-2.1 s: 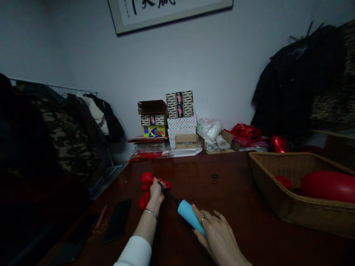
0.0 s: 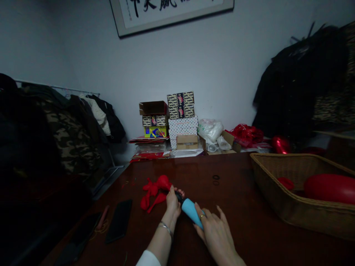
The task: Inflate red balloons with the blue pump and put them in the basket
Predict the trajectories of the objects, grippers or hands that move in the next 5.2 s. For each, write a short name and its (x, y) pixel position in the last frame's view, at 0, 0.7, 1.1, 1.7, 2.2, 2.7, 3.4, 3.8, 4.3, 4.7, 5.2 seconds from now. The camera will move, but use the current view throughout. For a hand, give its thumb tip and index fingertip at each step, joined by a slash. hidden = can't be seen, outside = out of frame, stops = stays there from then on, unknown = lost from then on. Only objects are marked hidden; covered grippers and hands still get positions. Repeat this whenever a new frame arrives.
red balloon: hidden (148, 173) (156, 180) (159, 180) (149, 174) (147, 174) (145, 175) (160, 183) (154, 178) (148, 176) (161, 183)

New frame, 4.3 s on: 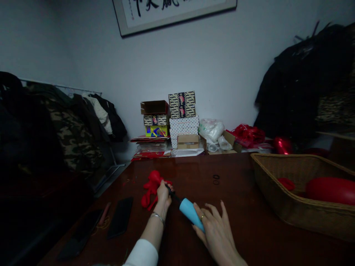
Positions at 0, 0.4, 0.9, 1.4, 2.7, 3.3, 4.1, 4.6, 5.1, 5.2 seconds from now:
red balloon: (155, 177) (148, 174) (162, 181) (162, 180) (149, 178) (161, 185) (145, 175) (161, 183) (149, 172) (147, 170)
left hand: (165, 178)/(166, 183) (158, 176)/(160, 179) (171, 184)/(175, 189) (171, 183)/(174, 184) (157, 177)/(160, 181) (169, 187)/(172, 192) (154, 176)/(157, 180) (170, 185)/(173, 190) (158, 173)/(159, 177) (156, 172)/(158, 176)

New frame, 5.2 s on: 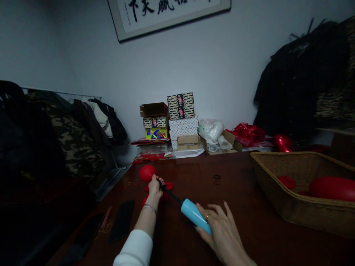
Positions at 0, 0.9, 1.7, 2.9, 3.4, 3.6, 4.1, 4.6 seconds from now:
red balloon: (147, 173) (162, 182) (157, 180) (150, 181) (163, 186) (159, 182) (149, 180) (165, 185)
left hand: (157, 174)/(158, 178) (170, 184)/(173, 188) (165, 183)/(167, 187) (160, 181)/(162, 184) (173, 188)/(175, 192) (168, 184)/(170, 187) (159, 180)/(161, 183) (174, 187)/(176, 192)

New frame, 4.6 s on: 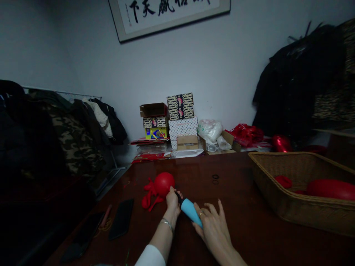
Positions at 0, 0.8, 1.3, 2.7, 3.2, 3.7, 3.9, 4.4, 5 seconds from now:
blue hand pump: (189, 209) (193, 207) (192, 207) (189, 206) (195, 207) (193, 205) (192, 205) (196, 206) (194, 205)
red balloon: (164, 184) (149, 174) (166, 182) (164, 177) (153, 174) (167, 179) (166, 176) (153, 171) (167, 179)
left hand: (173, 186)/(175, 190) (157, 174)/(159, 177) (174, 184)/(177, 187) (172, 180)/(174, 184) (162, 174)/(164, 177) (177, 180)/(179, 185) (174, 179)/(176, 183) (161, 171)/(163, 175) (177, 182)/(179, 185)
right hand: (196, 221)/(194, 204) (202, 220)/(198, 201) (200, 219)/(197, 202) (197, 219)/(195, 202) (204, 223)/(201, 203) (200, 218)/(199, 201) (199, 219)/(198, 200) (208, 222)/(204, 201) (201, 217)/(199, 200)

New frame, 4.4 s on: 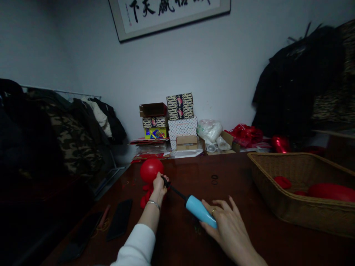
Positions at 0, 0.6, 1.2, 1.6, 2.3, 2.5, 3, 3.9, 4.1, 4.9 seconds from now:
red balloon: (151, 171) (166, 179) (150, 173) (155, 177) (158, 178) (150, 174) (162, 177) (149, 173) (153, 177) (154, 174)
left hand: (160, 171)/(161, 175) (175, 182)/(178, 186) (160, 172)/(162, 176) (166, 176)/(168, 180) (167, 178)/(169, 181) (161, 174)/(162, 177) (172, 181)/(174, 184) (159, 173)/(160, 176) (165, 176)/(167, 179) (163, 175)/(164, 178)
right hand: (207, 223)/(202, 202) (199, 218)/(197, 201) (206, 223)/(201, 201) (203, 221)/(200, 201) (199, 223)/(196, 202) (206, 225)/(201, 202) (197, 219)/(196, 201) (205, 224)/(201, 202) (202, 220)/(198, 200) (200, 222)/(197, 201)

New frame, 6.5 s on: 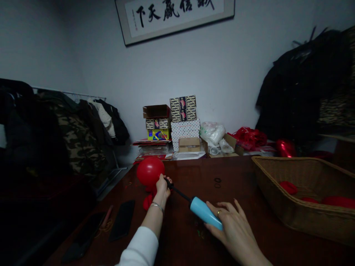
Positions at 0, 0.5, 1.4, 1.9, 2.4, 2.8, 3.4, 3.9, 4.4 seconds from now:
blue hand pump: (200, 209) (194, 208) (196, 208) (192, 207) (198, 210) (195, 210) (194, 210) (199, 212) (194, 209)
red balloon: (150, 171) (165, 181) (157, 177) (163, 177) (147, 172) (158, 180) (158, 179) (151, 176) hidden
left hand: (163, 174)/(165, 177) (176, 183)/(179, 188) (169, 177)/(171, 181) (174, 180)/(176, 185) (160, 173)/(162, 176) (170, 180)/(172, 184) (170, 179)/(172, 184) (163, 177)/(164, 180) unknown
right hand: (210, 225)/(206, 203) (201, 222)/(200, 204) (205, 223)/(202, 203) (200, 222)/(198, 203) (209, 226)/(205, 204) (204, 224)/(201, 204) (203, 227)/(199, 205) (209, 227)/(205, 205) (201, 223)/(199, 204)

